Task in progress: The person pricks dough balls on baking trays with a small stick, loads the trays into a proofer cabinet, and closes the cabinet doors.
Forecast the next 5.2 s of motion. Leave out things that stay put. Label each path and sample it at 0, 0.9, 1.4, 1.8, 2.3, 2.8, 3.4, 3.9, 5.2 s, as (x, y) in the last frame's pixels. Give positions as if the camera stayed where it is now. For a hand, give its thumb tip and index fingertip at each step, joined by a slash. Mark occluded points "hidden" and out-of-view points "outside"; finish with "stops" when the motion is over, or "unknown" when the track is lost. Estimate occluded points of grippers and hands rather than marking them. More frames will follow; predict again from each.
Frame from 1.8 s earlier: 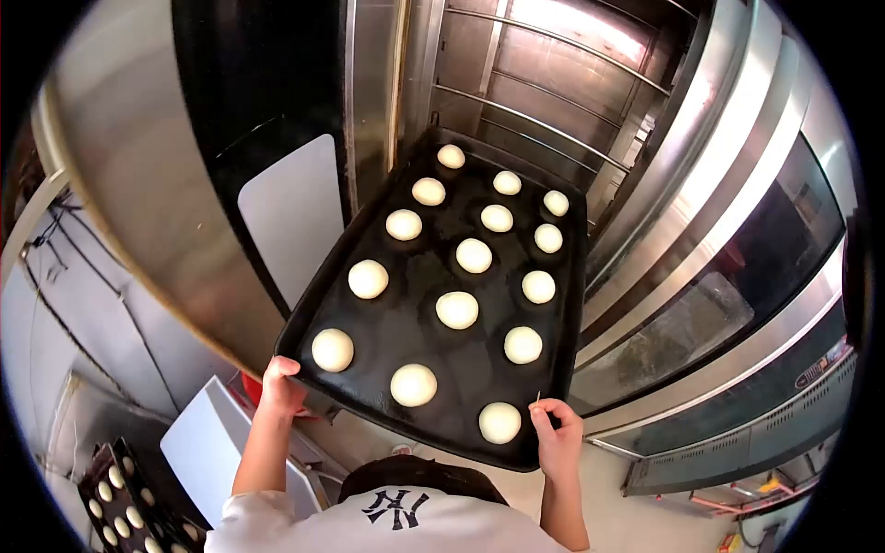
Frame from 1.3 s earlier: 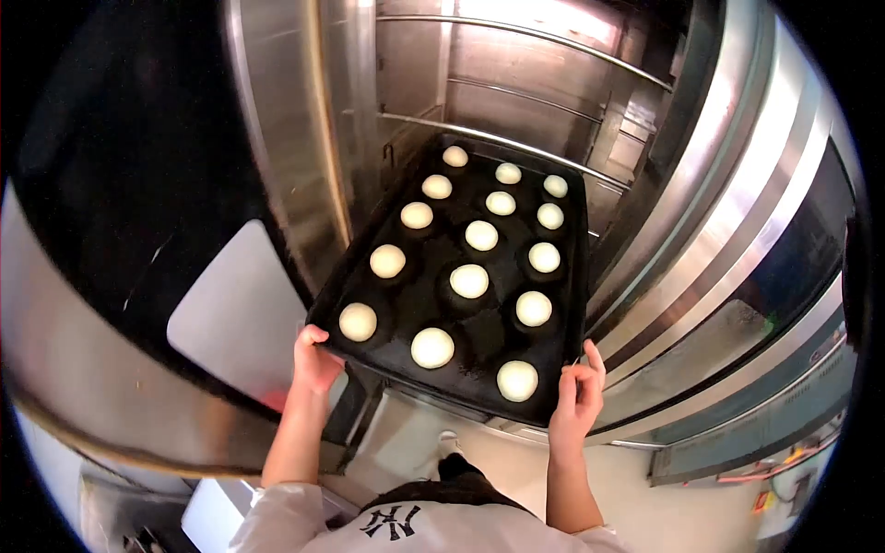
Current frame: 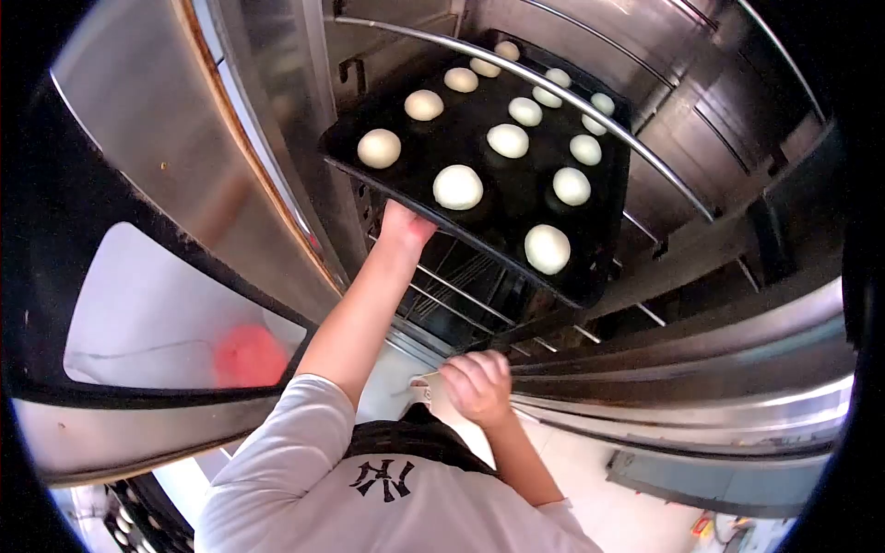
black baking tray of dough balls: (501, 149) (441, 250) stops
dark reddish-stained baking tray of dough balls: outside outside outside outside outside outside outside outside (378, 434)
small thin wooden stick: (429, 373) outside outside outside outside outside outside outside (447, 504)
left hand: (416, 160)/(430, 151) outside outside outside outside outside unknown
right hand: (448, 375)/(445, 369) (319, 515)/(321, 512) outside outside outside outside outside outside (441, 515)/(441, 516)

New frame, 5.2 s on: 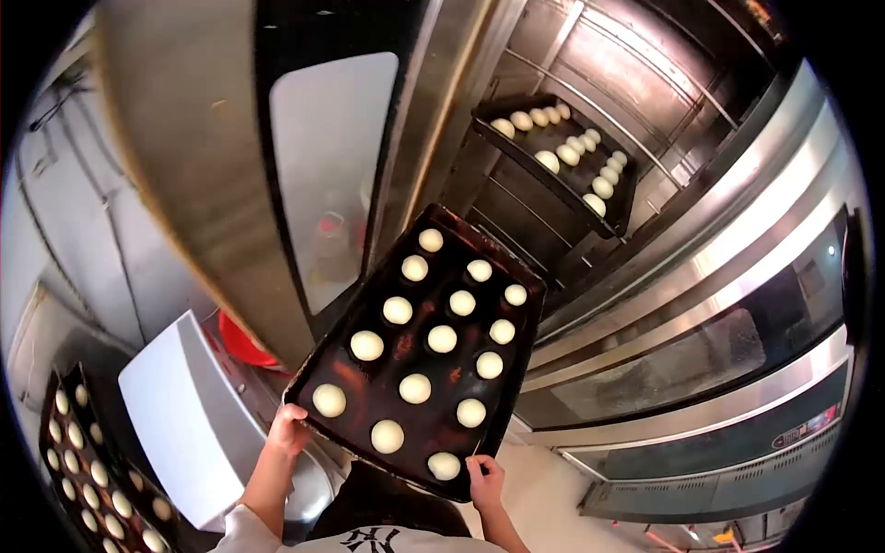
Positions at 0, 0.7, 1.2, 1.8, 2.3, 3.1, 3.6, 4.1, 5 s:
dark reddish-stained baking tray of dough balls: (433, 351) (475, 244) (489, 221) (496, 221) (536, 232) hidden hidden hidden hidden
small thin wooden stick: (477, 448) (502, 327) (479, 311) hidden hidden hidden hidden hidden hidden
left-hinged steel proofer door with window: (315, 145) (315, 145) (315, 145) (240, 149) (293, 110) (528, 198) (419, 312) stops
right-hinged steel proofer door with window: (698, 346) (698, 346) (698, 346) (698, 346) (716, 342) (729, 472) (717, 486) outside hidden
left hand: (302, 414)/(314, 387) (390, 273)/(397, 265) (421, 244)/(422, 245) (268, 351)/(275, 353) (160, 306)/(185, 274) (597, 326)/(584, 308) (564, 457)/(562, 439) outside unknown
right hand: (469, 460)/(468, 463) (498, 335)/(498, 339) (482, 313)/(484, 314) (486, 297)/(487, 298) (603, 338)/(601, 339) outside outside outside unknown

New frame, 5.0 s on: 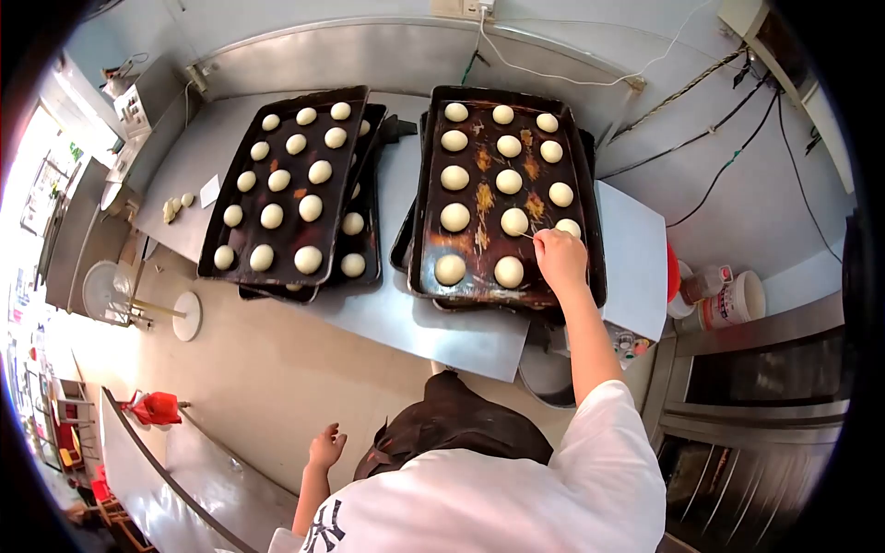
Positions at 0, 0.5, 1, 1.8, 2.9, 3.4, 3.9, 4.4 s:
small thin wooden stick: (527, 235) (521, 213) (586, 221) (577, 237) (558, 115) (566, 150) hidden hidden
left hand: (345, 436)/(335, 426) (343, 437)/(339, 435) (318, 375)/(312, 370) (324, 367)/(318, 362) (336, 382)/(328, 379) (333, 377)/(324, 373) (388, 299)/(389, 296) (428, 282)/(424, 279)
right hand: (539, 238)/(542, 240) (533, 215)/(535, 216) (600, 225)/(600, 225) (594, 243)/(595, 242) (570, 116)/(570, 119) (575, 152)/(576, 155) (596, 193)/(599, 195) (597, 218)/(594, 217)

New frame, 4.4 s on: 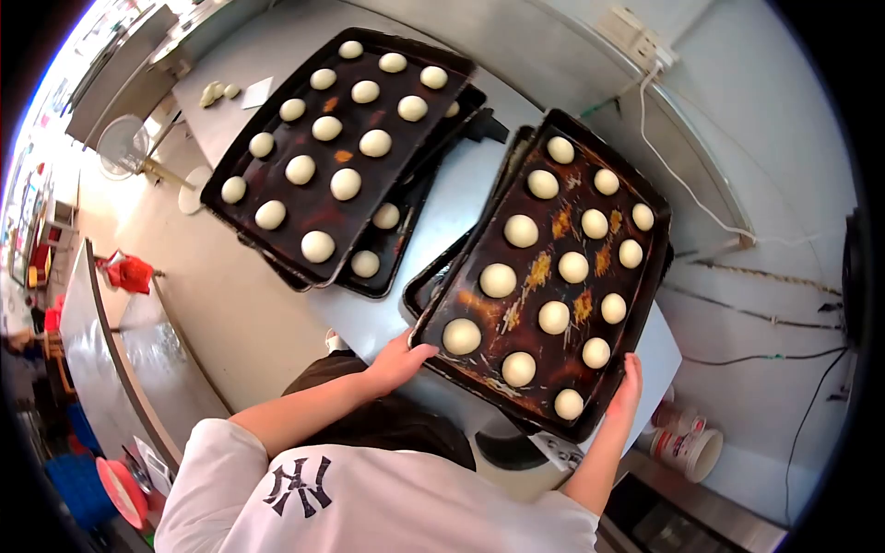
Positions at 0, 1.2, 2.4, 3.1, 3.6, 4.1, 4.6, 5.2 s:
scratched dark baking tray of dough balls with yellow patches: (559, 271) (559, 376) (562, 378) (669, 402) hidden hidden hidden hidden
small thin wooden stick: hidden (513, 456) hidden (628, 468) hidden hidden hidden (336, 75)
left hand: (432, 347)/(431, 331) (471, 258)/(497, 270) (540, 262)/(559, 281) (690, 321)/(693, 334) (571, 336)/(581, 333) (185, 286)/(188, 291) (251, 290)/(250, 291) (236, 184)/(234, 185)
right hand: (629, 358)/(627, 353) (499, 452)/(498, 450) (529, 475)/(539, 470) (613, 469)/(613, 478) (588, 331)/(588, 332) (435, 239)/(437, 239) (297, 172)/(297, 171) (342, 76)/(342, 77)

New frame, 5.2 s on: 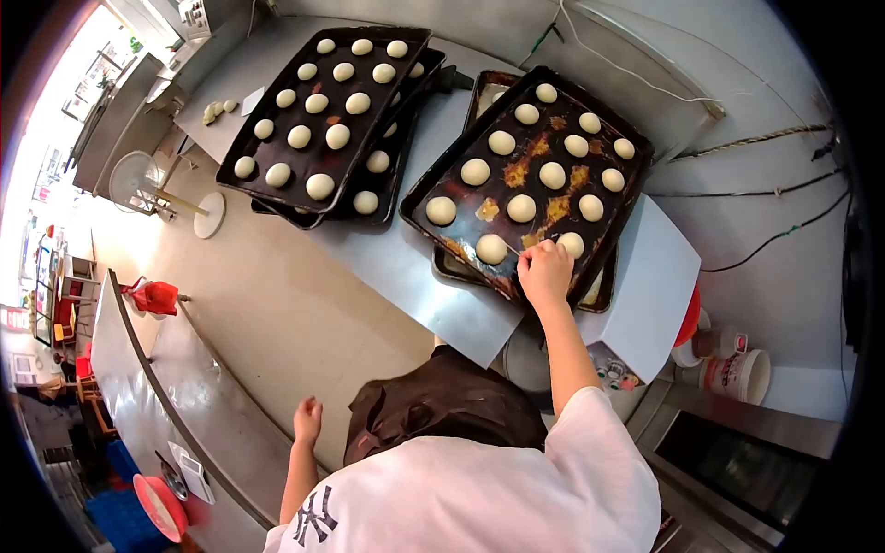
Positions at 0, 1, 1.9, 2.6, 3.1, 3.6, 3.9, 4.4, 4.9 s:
dark baking tray of dough balls with long orange streaks: (539, 180) (539, 180) (539, 180) (539, 180) (545, 181) (548, 173) (551, 211) (528, 191) (501, 173)
small thin wooden stick: (513, 249) (510, 252) (449, 219) (549, 225) (586, 252) (591, 284) (595, 310) (526, 286) (494, 266)
left hand: (319, 404)/(313, 397) (327, 307)/(325, 302) (334, 300)/(332, 295) (332, 307)/(329, 310) (411, 207)/(414, 210) (406, 201)/(417, 193) (376, 229)/(393, 217) (376, 150)/(405, 146) (426, 133)/(450, 136)
right hand: (527, 255)/(528, 258) (522, 263)/(522, 265) (458, 230)/(466, 229) (556, 235)/(556, 237) (581, 263)/(584, 263) (591, 255)/(589, 256) (585, 323)/(584, 324) (521, 297)/(523, 299) (478, 267)/(480, 268)

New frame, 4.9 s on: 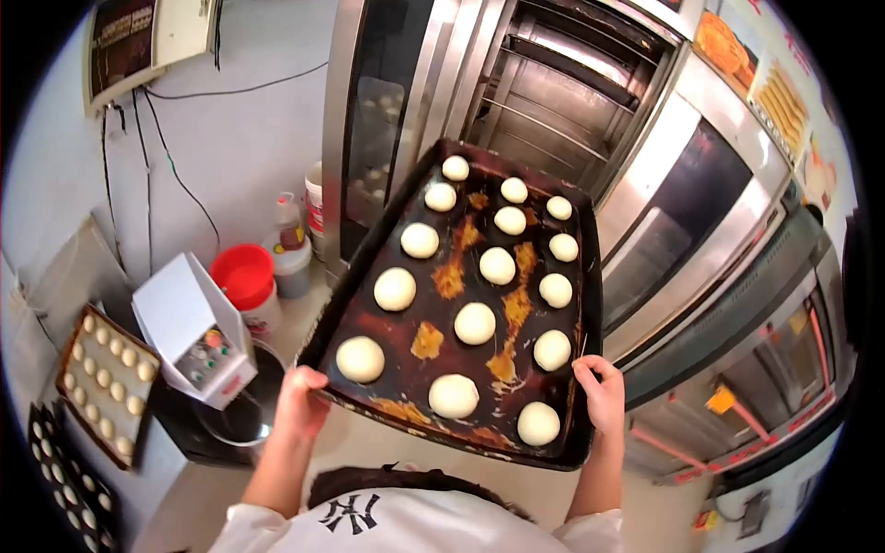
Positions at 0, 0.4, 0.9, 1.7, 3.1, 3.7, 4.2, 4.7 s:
dark baking tray of dough balls with long orange streaks: (481, 290) (472, 337) (435, 395) (406, 345) hidden hidden hidden hidden
small thin wooden stick: (584, 346) (588, 355) (583, 436) hidden hidden (85, 488) (79, 478) (81, 477)
left hand: (317, 381)/(336, 349) (327, 387)/(342, 371) (339, 360)/(358, 345) (321, 459)/(316, 444) outside unknown
right hand: (578, 367)/(575, 367) (580, 377)/(576, 373) (580, 446)/(580, 441) (306, 441)/(308, 439) (100, 535)/(101, 534) (86, 486)/(87, 487) (79, 475)/(81, 476) (81, 477)/(83, 477)

